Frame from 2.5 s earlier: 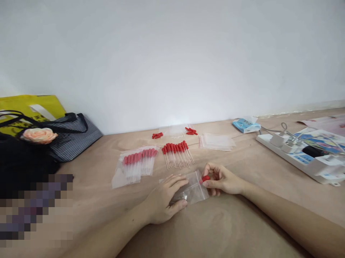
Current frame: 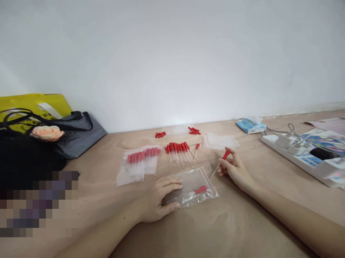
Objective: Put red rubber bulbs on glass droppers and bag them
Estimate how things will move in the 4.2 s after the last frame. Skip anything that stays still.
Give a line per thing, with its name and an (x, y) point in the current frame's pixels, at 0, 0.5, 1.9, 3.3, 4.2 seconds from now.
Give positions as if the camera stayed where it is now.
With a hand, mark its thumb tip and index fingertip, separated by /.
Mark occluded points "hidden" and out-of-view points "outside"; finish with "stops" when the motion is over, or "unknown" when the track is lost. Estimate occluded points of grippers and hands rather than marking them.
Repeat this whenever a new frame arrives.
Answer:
glass dropper with red bulb: (222, 162) (205, 174) (193, 189) stops
glass dropper with red bulb: (196, 150) (196, 150) (205, 152) (192, 182) (191, 186)
left hand: (178, 206)/(185, 189) (178, 206)/(184, 186) (178, 208)/(185, 187) (176, 205)/(182, 181) (178, 208)/(184, 188)
right hand: (218, 158)/(224, 148) (212, 167)/(213, 166) (200, 146)/(199, 143) (202, 178)/(202, 180) (186, 148)/(189, 148)

